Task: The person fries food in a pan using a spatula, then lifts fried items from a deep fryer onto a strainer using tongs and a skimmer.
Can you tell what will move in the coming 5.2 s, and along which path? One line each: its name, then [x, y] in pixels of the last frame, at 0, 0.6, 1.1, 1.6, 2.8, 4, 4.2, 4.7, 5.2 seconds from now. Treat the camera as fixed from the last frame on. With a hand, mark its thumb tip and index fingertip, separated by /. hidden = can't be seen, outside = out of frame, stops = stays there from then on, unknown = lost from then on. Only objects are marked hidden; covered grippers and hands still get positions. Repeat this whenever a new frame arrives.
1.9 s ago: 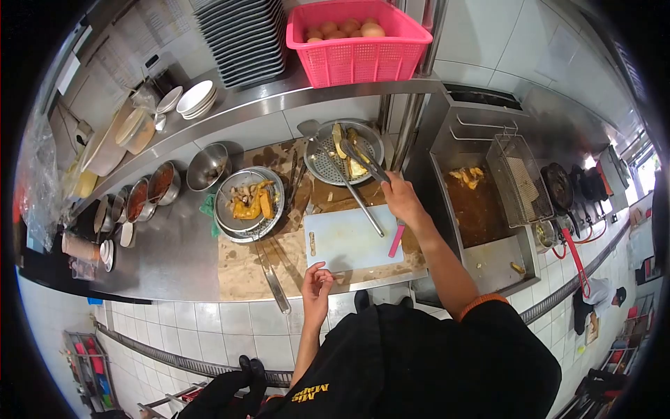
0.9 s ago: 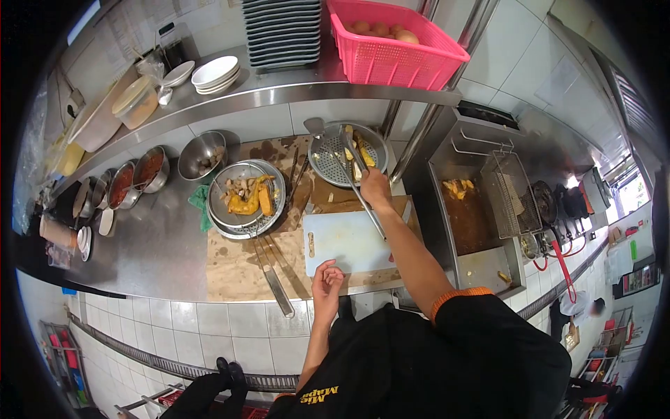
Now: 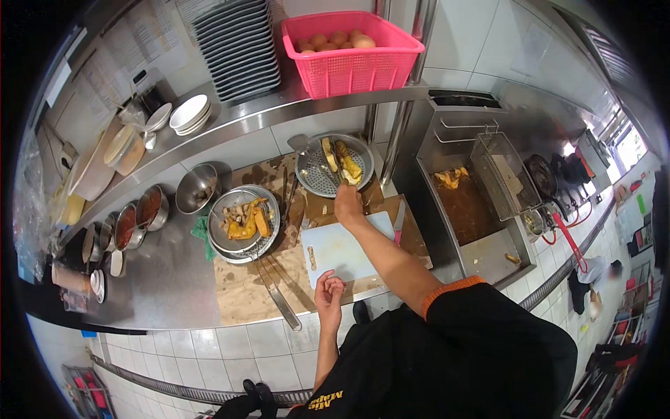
metal tongs: [337, 174] [342, 170] [334, 168] [391, 184] [449, 221] [355, 184] stops
long-handled mesh skimmer: [244, 234] [244, 234] [244, 234] [244, 234] [244, 234] [214, 231] [214, 228] [225, 222] [393, 180]
flat yellow piece of food: [329, 154] [329, 154] [326, 151] [371, 166] hidden [459, 208] stops
left hand: [341, 283]/[334, 271] [338, 287]/[331, 275] [332, 288]/[325, 277] [336, 277]/[327, 264] [281, 283]/[282, 280] [249, 307]/[245, 301] [245, 307]/[239, 299] [289, 307]/[290, 299] [459, 289]/[454, 272]
right hand: [343, 190]/[343, 188] [354, 186]/[355, 184] [344, 179]/[344, 181] [410, 213]/[403, 209] [466, 252]/[467, 242] [382, 224]/[388, 206] [386, 228]/[391, 209] [391, 266]/[388, 257] [468, 290]/[457, 294]

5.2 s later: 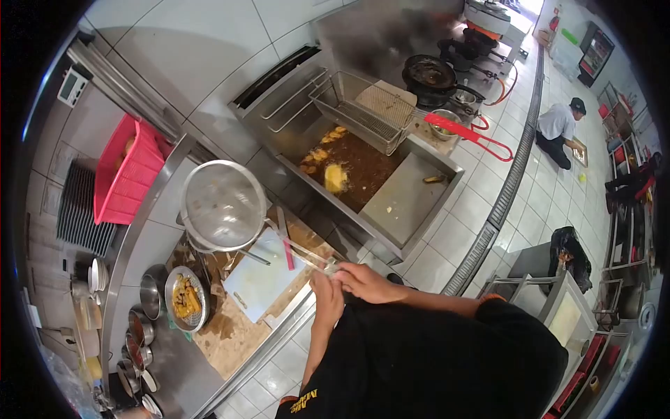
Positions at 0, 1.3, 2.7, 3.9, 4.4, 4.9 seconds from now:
long-handled mesh skimmer: [234, 213] [343, 152] [346, 167] [331, 168] [331, 167] [339, 166]
batch of small golden fried pieces: [320, 152] [328, 145] [337, 154] [317, 162] [317, 158] [328, 157]
left hand: [336, 275]/[328, 259] [272, 304]/[267, 291] [281, 305]/[277, 292] [283, 300]/[279, 287] [283, 308]/[264, 301] [276, 330]/[268, 327]
right hand: [338, 277]/[335, 282] [366, 175]/[363, 174] [377, 210]/[376, 202] [350, 203]/[347, 194] [343, 195]/[343, 193] [359, 201]/[357, 204]

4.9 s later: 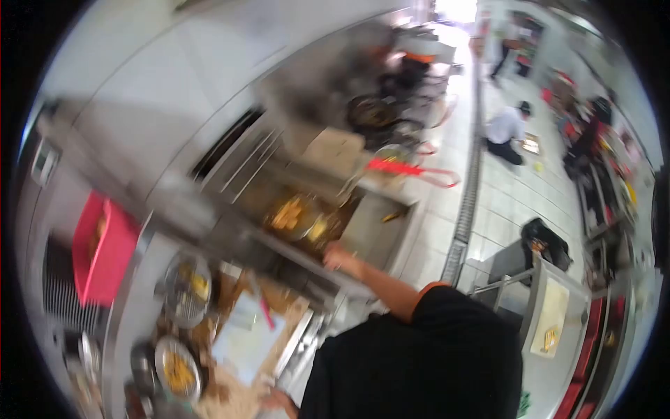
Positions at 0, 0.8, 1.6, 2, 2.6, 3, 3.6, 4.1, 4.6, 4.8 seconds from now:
long-handled mesh skimmer: [299, 222] [304, 225] [291, 220] [290, 212] [343, 243] [352, 243] [347, 257] [197, 335] [179, 372] [179, 372]
batch of small golden fried pieces: [288, 215] [297, 216] [285, 212] [281, 203] [338, 230] [350, 236] [337, 252] [185, 329] [170, 368] [170, 368]
left hand: [272, 387]/[264, 386] [254, 373]/[253, 393] [255, 373]/[255, 393] [256, 373]/[253, 392] [254, 376]/[253, 396] [259, 390]/[258, 414] [260, 403]/outside outside outside outside
right hand: [324, 252]/[323, 255] [332, 253]/[331, 246] [303, 240]/[302, 241] [326, 251]/[324, 254] [390, 298]/[384, 295] [402, 298]/[397, 295] [398, 311]/[394, 303] [276, 386]/[267, 377] [215, 381]/[208, 367] [208, 309]/[204, 292]

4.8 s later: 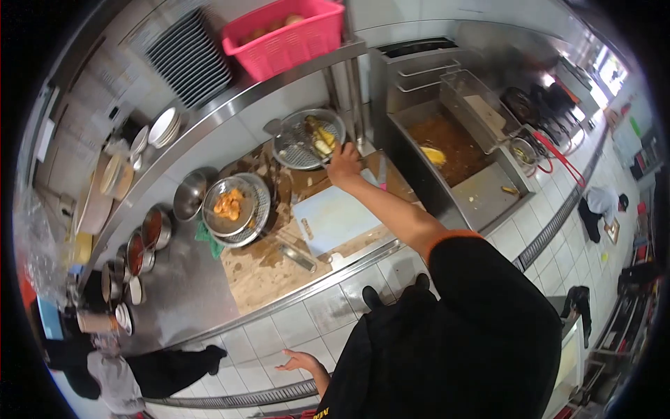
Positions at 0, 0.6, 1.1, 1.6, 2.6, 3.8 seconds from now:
left hand: [282, 348]/[277, 367] [371, 276]/[370, 277] [549, 257]/[550, 254] [601, 272]/[603, 269] [574, 361]/[576, 368] outside
right hand: [332, 160]/[340, 143] [478, 249]/[484, 237] [470, 368]/[469, 370] [477, 355]/[476, 358] [469, 327]/[467, 323] [334, 364]/[330, 359]

